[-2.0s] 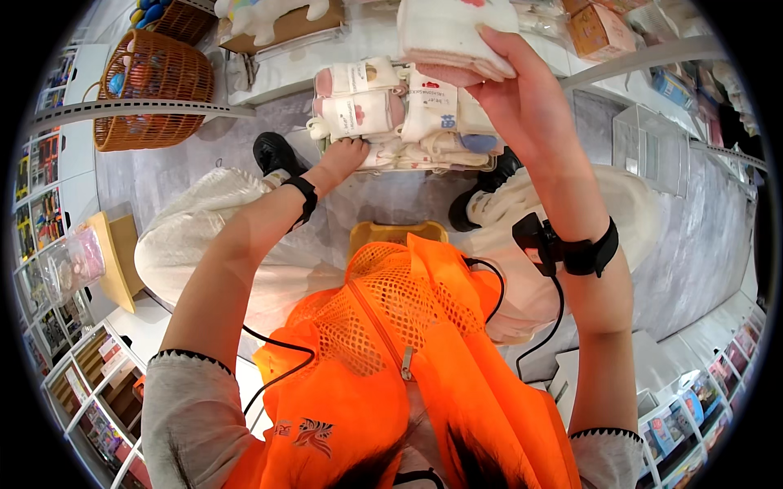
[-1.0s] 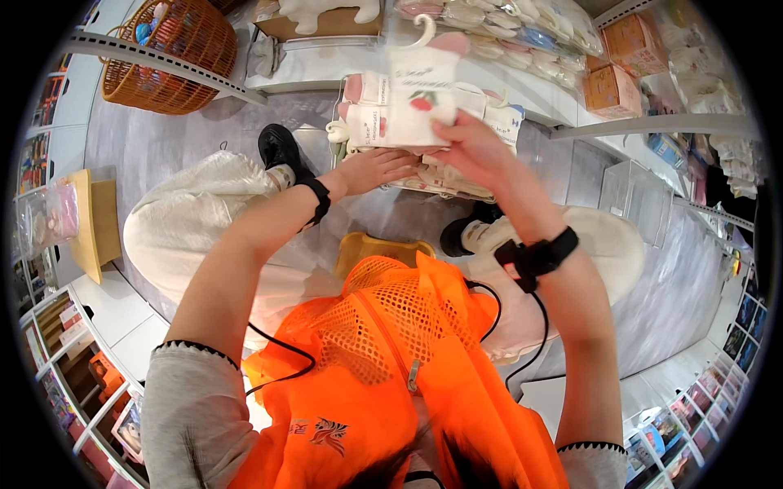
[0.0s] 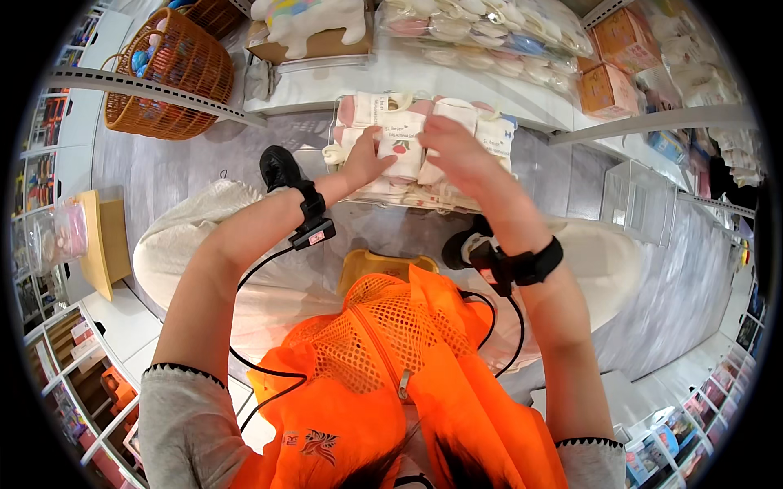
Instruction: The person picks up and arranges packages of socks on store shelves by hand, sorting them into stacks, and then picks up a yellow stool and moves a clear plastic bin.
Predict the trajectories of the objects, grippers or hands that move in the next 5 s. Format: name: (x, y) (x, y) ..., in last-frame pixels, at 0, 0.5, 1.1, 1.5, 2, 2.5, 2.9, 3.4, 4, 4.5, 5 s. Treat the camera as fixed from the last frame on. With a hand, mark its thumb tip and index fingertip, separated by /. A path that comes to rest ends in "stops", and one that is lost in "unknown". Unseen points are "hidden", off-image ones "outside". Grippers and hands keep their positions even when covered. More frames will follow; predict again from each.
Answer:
left hand: (395, 162)/(379, 131) (410, 161)/(413, 121) (410, 157)/(417, 122) (420, 168)/(432, 139) (449, 27)/outside unknown
right hand: (413, 139)/(415, 125) (512, 64)/(499, 59) (494, 71)/(487, 65) (434, 140)/(443, 108) outside unknown

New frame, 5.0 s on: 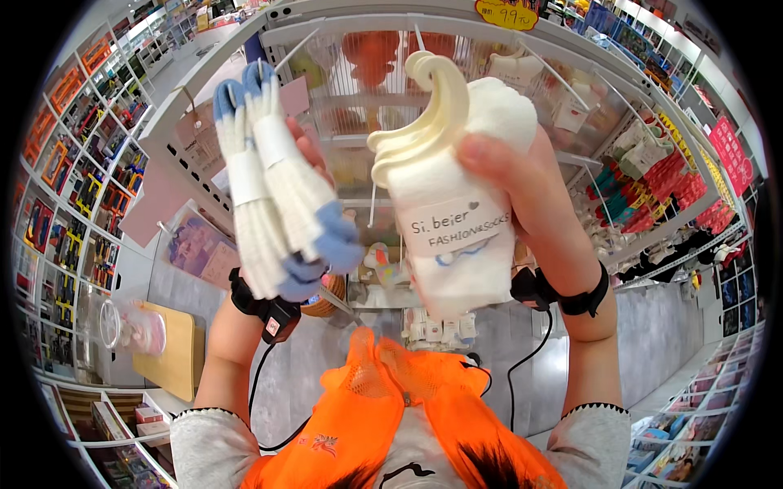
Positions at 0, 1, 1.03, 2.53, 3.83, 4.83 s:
white sock packs with blue cuffs: (279, 183) (390, 267) (394, 265) (416, 235) (470, 241) (454, 247)
thick bunch of white Si.bejer socks: (455, 202) (429, 209) (432, 207) (463, 210) (512, 222) (489, 223)
small bunch of white Si.bejer socks: (514, 71) (514, 71) (514, 71) (581, 116) (635, 179) (631, 159)
white sock pack with red fruit print: (575, 104) (575, 104) (575, 104) (575, 92) (624, 169) (616, 155)
cream sock packs with green toes: (644, 148) (644, 148) (644, 148) (644, 148) (644, 148) (622, 129)
left hand: (251, 152)/(285, 120) (394, 239)/(407, 223) (398, 239)/(410, 223) (411, 200)/(448, 196) (473, 209)/(496, 208) (451, 217)/(468, 211)
right hand: (456, 132)/(453, 112) (413, 206)/(420, 194) (418, 203)/(423, 194) (582, 108)/(581, 100) (640, 165)/(658, 145) (639, 141)/(633, 133)

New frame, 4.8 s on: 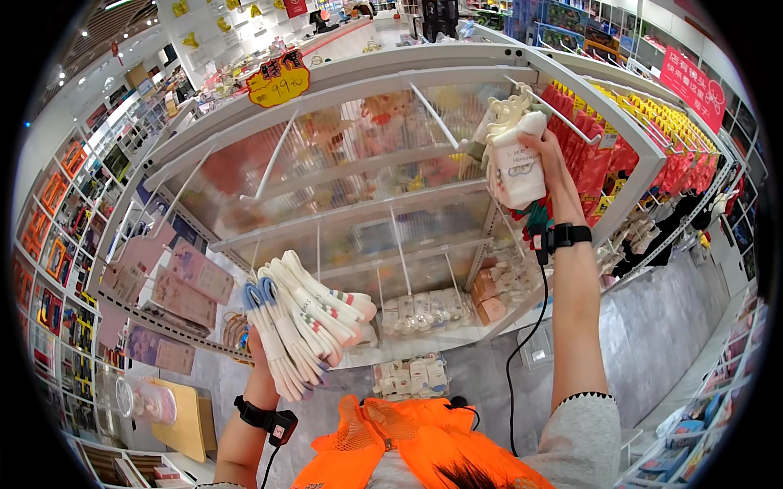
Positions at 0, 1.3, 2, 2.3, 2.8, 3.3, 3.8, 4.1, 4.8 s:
white sock packs with blue cuffs: (279, 336) (366, 395) (369, 391) (353, 435) (361, 405) (401, 310) stops
thick bunch of white Si.bejer socks: (324, 306) (398, 389) (388, 380) (370, 425) (378, 400) (409, 326) stops
small bunch of white Si.bejer socks: (519, 165) (453, 380) (438, 378) (425, 401) (439, 342) (426, 296) (429, 292) (430, 295) (429, 306)
white sock pack with red fruit print: (499, 167) (436, 382) (430, 379) (416, 400) (429, 341) (422, 306) (426, 302) (427, 304) (425, 312)
cream sock packs with green toes: (494, 132) (424, 373) (420, 367) (406, 398) (420, 344) hidden hidden hidden hidden
left hand: (249, 318)/(298, 300) (362, 378)/(375, 381) (371, 385)/(382, 378) (360, 416)/(370, 406) (342, 387)/(352, 376) (396, 295)/(403, 295) (402, 300)/(405, 300) (407, 302)/(401, 298) (401, 301)/(398, 301)
right hand: (521, 137)/(515, 129) (460, 364)/(453, 358) (447, 361)/(434, 357) (430, 381)/(419, 382) (456, 327)/(443, 322) (434, 286)/(432, 284) (445, 286)/(449, 285) (438, 292)/(437, 289) (442, 296)/(443, 290)

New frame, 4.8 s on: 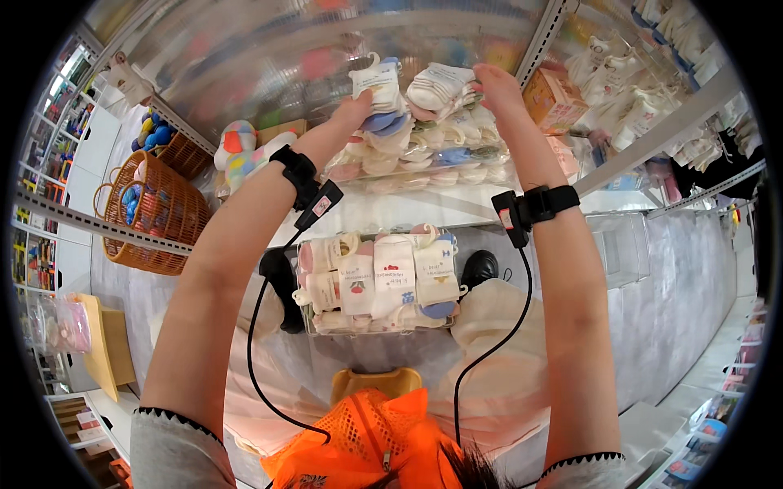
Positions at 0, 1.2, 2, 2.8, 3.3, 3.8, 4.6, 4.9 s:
left hand: (369, 90)/(366, 102) (326, 7)/(318, 11) (517, 283)/(503, 277) outside unknown
right hand: (474, 66)/(473, 67) (374, 102)/(349, 138) (489, 39)/(475, 53) (533, 64)/(515, 83) (419, 281)/(432, 266) (437, 470)/(452, 454) outside/(493, 486) outside/(442, 468)

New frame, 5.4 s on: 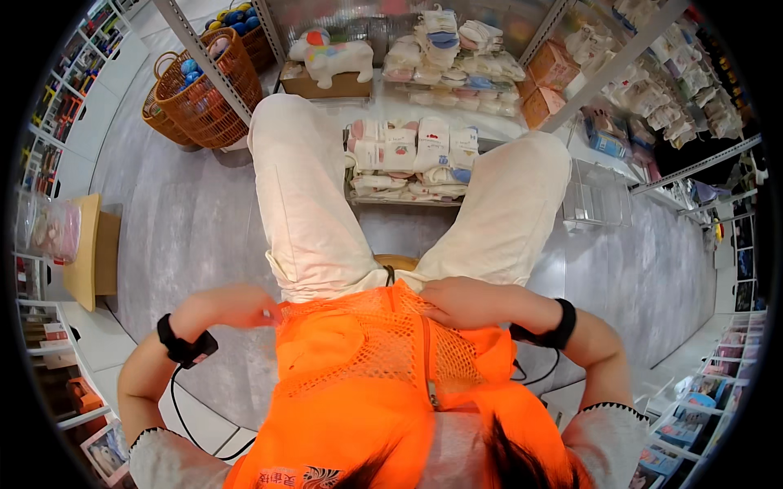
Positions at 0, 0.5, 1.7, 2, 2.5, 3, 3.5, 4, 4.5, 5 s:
white sock packs with blue cuffs: (440, 32) (440, 32) (426, 31) (391, 96) (371, 146) (367, 143) (372, 146) (379, 140) stops
left hand: (273, 320)/(277, 317) (395, 19)/(398, 10) (404, 31)/(408, 44) (384, 88)/(380, 93) (362, 140)/(359, 136) (346, 163)/(362, 156) (359, 150)/(357, 135) (399, 168)/(396, 137) (410, 175)/(408, 149) (411, 182)/(411, 156)
right hand: (428, 316)/(429, 305) (457, 34)/(455, 36) (455, 23)/(449, 26) (472, 41)/(461, 46) (516, 36)/(502, 39) (538, 32)/(524, 34) (534, 35)/(522, 37) (438, 121)/(441, 112) (422, 163)/(424, 139) (421, 172)/(422, 146)

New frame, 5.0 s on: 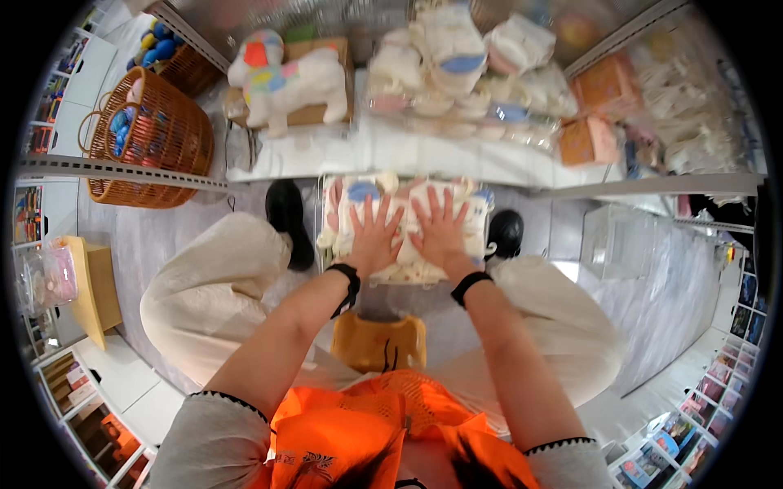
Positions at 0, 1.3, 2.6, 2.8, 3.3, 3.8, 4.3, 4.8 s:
small white sock pack with pink trim: hidden outside (386, 186) (388, 190) (390, 200) (382, 204) (375, 202) (375, 202)
left hand: (403, 244)/(402, 210) outside (364, 199)/(367, 159) (367, 206)/(379, 162) (379, 220)/(387, 172) (394, 225)/(402, 185) (351, 147)/(348, 90) (349, 128)/(367, 69)
right hand: (414, 235)/(417, 200) (521, 98)/(512, 75) (540, 176)/(528, 128) (572, 206)/(560, 145) (532, 208)/(525, 162) (516, 178)/(512, 139) (490, 63)/(506, 56) (466, 52)/(471, 55)

